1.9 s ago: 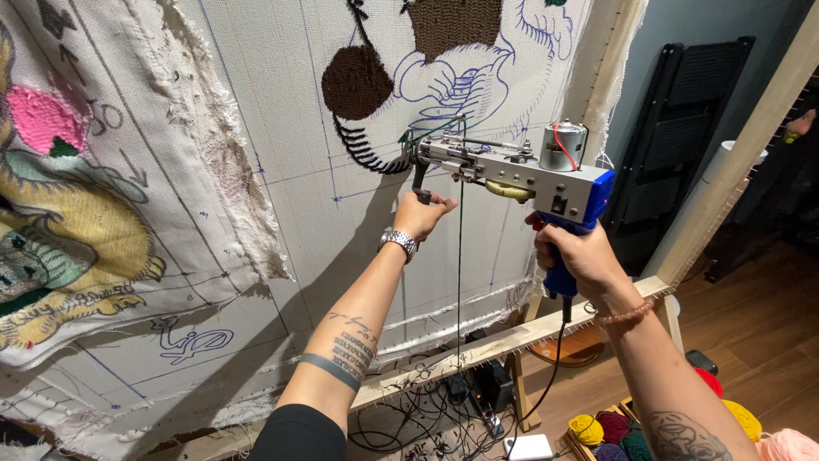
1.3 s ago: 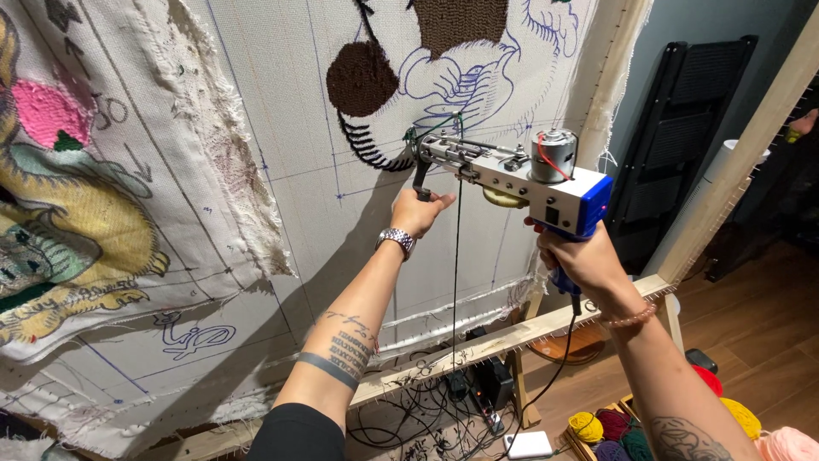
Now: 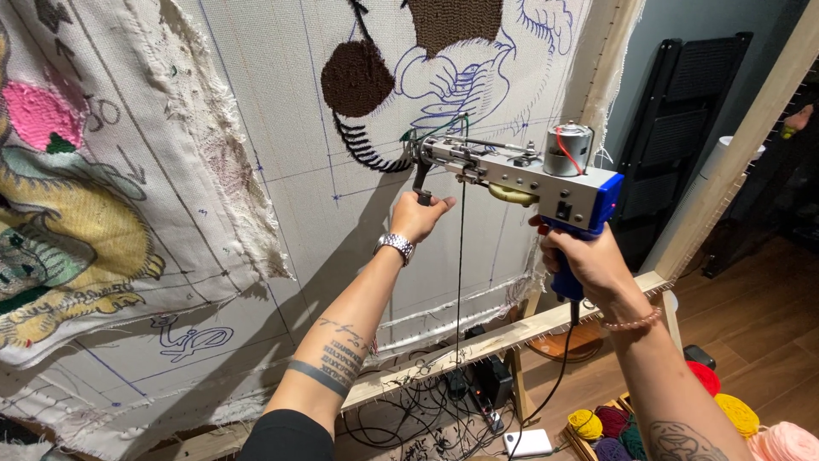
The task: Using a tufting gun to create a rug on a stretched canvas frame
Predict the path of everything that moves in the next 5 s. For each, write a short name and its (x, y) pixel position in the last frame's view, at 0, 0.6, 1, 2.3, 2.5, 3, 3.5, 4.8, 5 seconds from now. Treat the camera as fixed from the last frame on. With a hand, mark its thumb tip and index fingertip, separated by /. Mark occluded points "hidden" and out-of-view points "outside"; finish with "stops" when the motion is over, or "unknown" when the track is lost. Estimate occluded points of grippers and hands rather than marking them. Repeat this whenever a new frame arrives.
blue and silver tufting gun: (537, 183) (503, 178) (504, 176) (497, 163) (497, 159) (522, 166) (581, 181) (591, 185) (590, 189)
left hand: (453, 205)/(438, 209) (428, 189)/(426, 206) (420, 182)/(418, 203) (421, 170)/(420, 192) (420, 162)/(418, 186) (449, 171)/(443, 186) (494, 201)/(501, 200) (430, 186)/(433, 183) (402, 137)/(409, 132)
right hand: (542, 241)/(546, 239) (508, 236)/(508, 232) (494, 237)/(489, 225) (491, 219)/(489, 212) (490, 214)/(488, 207) (517, 227)/(522, 226) (590, 250)/(609, 265) (593, 253)/(608, 267) (594, 256)/(608, 270)

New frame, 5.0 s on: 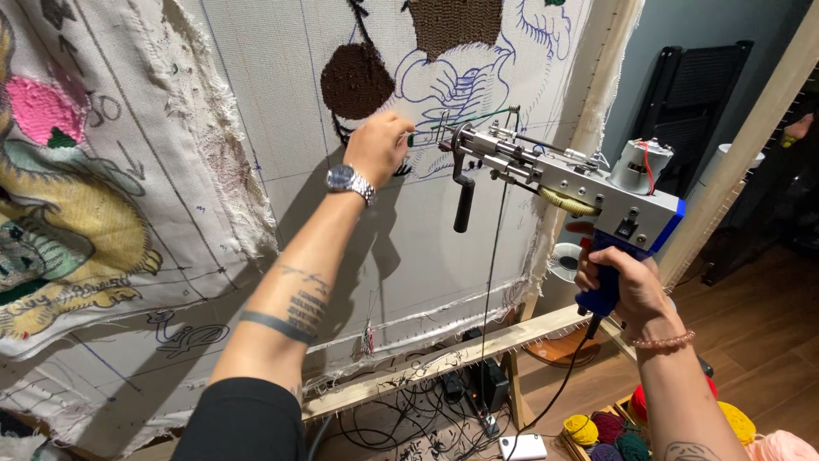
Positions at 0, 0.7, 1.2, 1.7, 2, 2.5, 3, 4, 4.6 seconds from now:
blue and silver tufting gun: (586, 191) (587, 194) (580, 194) (565, 190) (564, 189) (566, 188) (571, 192) (549, 178) (538, 174)
left hand: (404, 137)/(411, 133) (416, 119)/(408, 129) (410, 154)/(419, 160) (464, 209)/(474, 192) (467, 219)/(486, 212) (468, 226)/(479, 229) (466, 234)/(479, 239) (473, 207)/(455, 215) (470, 206)/(453, 207)
right hand: (589, 256)/(602, 269) (592, 261)/(602, 274) (588, 261)/(599, 270) (583, 253)/(599, 263) (581, 250)/(593, 260) (584, 249)/(584, 253) (589, 253)/(589, 259) (563, 237)/(573, 247) (548, 238)/(549, 232)

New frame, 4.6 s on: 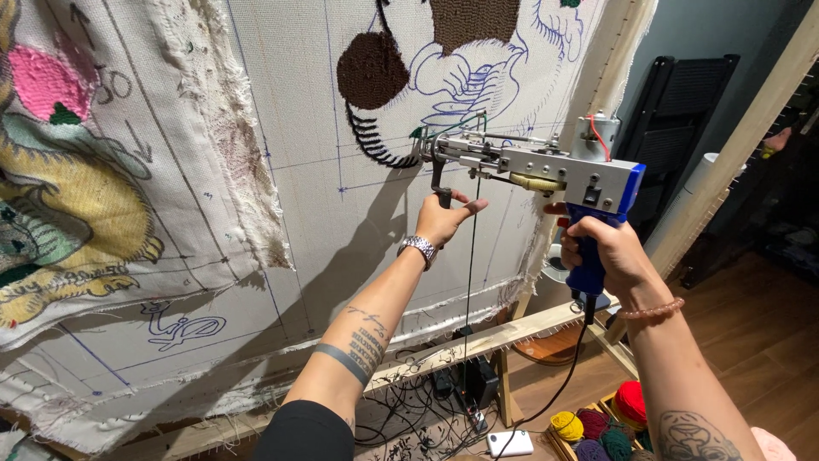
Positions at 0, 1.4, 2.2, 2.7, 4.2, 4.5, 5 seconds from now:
blue and silver tufting gun: (557, 173) (504, 154) (573, 168) (591, 177) (508, 168) (502, 163) (514, 152)
left hand: (484, 202)/(465, 203) (461, 166)/(450, 163) (491, 192)/(496, 194) (508, 204)/(508, 208) (460, 180)/(454, 176) (460, 172)/(454, 167) (463, 170)/(456, 161)
right hand: (567, 236)/(568, 230) (501, 205)/(496, 197) (585, 234)/(602, 235) (602, 245)/(594, 238) (509, 219)/(502, 211) (500, 211)/(494, 202) (515, 208)/(514, 208)

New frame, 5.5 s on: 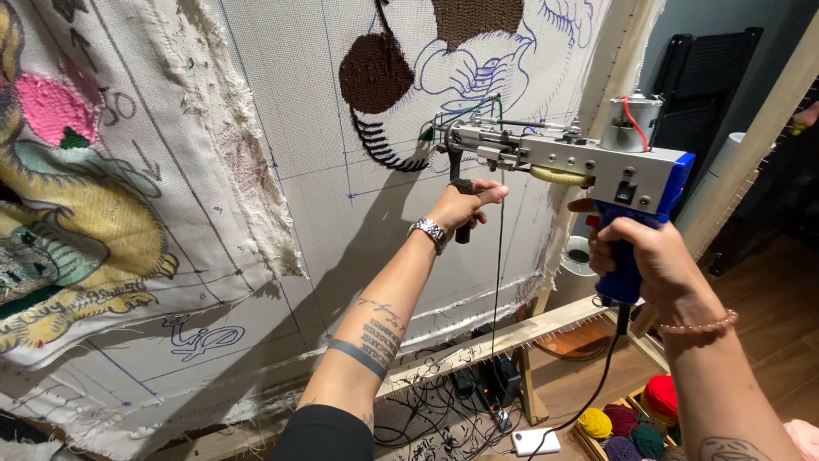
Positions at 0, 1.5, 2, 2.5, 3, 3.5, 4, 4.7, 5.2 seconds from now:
blue and silver tufting gun: (581, 164) (618, 168) (589, 181) (579, 180) (606, 185) (620, 184) stops
left hand: (506, 191)/(503, 193) (518, 177)/(517, 181) (511, 211)/(505, 212) (509, 209)/(504, 207) (498, 198)/(467, 217) (439, 137)/(433, 141) (434, 147)/(435, 150) (424, 128)/(428, 123) (443, 137)/(435, 132)
right hand: (596, 234)/(616, 241) (628, 241)/(615, 236) (601, 249)/(620, 256) (593, 247)/(609, 256) (626, 253)/(640, 255) (636, 251)/(658, 260) (633, 254)/(651, 262) (633, 256)/(652, 261) (630, 257)/(640, 265)

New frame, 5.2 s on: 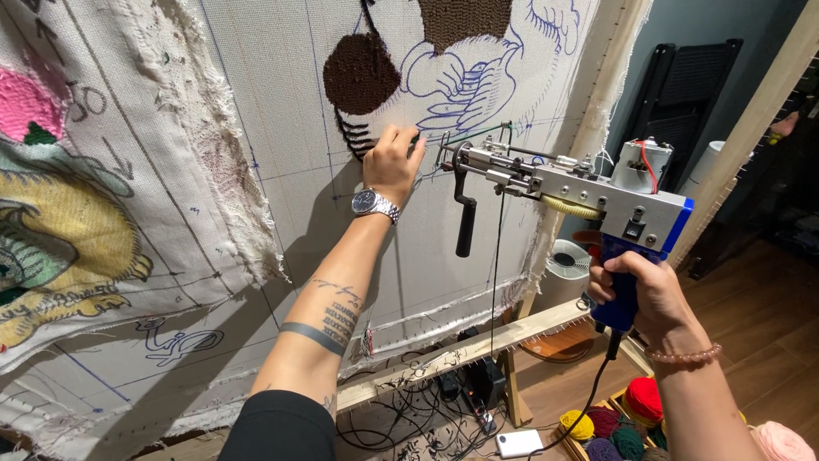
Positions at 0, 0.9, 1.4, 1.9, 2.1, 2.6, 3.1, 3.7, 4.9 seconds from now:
blue and silver tufting gun: (591, 196) (592, 199) (595, 200) (580, 198) (582, 198) (581, 198) (569, 192) (560, 188) (505, 176)
left hand: (423, 141)/(415, 135) (427, 149)/(407, 129) (415, 166)/(410, 168) (491, 229)/(490, 218) (497, 221)/(495, 223) (492, 231)/(489, 239) (494, 232)/(481, 225) (489, 229)/(475, 222) (463, 194)/(454, 195)
right hand: (605, 264)/(614, 272) (607, 271)/(631, 275) (613, 273)/(586, 261) (598, 271)/(614, 270) (600, 271)/(623, 283) (599, 269)/(596, 266) (587, 266)/(591, 262) (575, 265)/(580, 260) (505, 232)/(499, 229)

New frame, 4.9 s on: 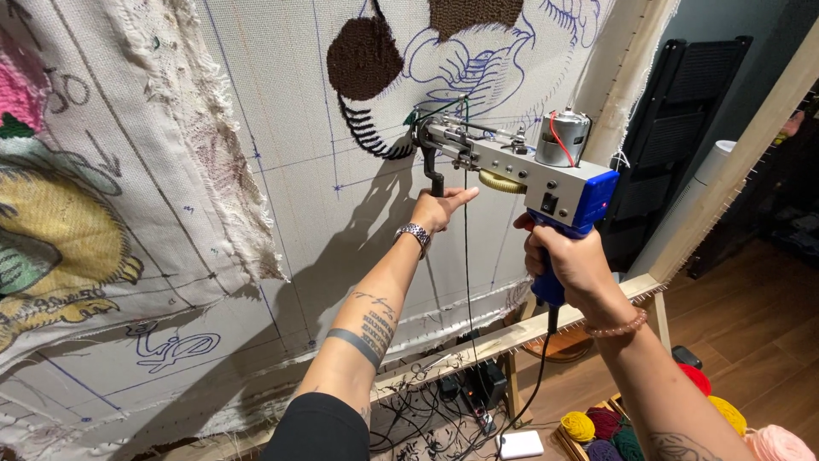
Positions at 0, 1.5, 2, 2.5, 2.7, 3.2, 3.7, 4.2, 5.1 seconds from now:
blue and silver tufting gun: (525, 174) (615, 172) (620, 180) (615, 184) (612, 185) (596, 192) (594, 184) (586, 183) (558, 176)
left hand: (476, 193)/(465, 194) (521, 198)/(518, 200) (464, 170)/(453, 164) (450, 178)/(459, 179) (471, 221)/(479, 201) (516, 224)/(508, 229) (505, 235)/(492, 236) (519, 235)/(505, 225) (499, 214)/(486, 204)
right hand: (529, 236)/(523, 233) (633, 264)/(643, 267) (641, 268)/(637, 263) (639, 270)/(601, 243) (635, 270)/(602, 245) (620, 273)/(629, 278) (619, 266)/(632, 270) (611, 272)/(610, 260) (573, 260)/(573, 246)

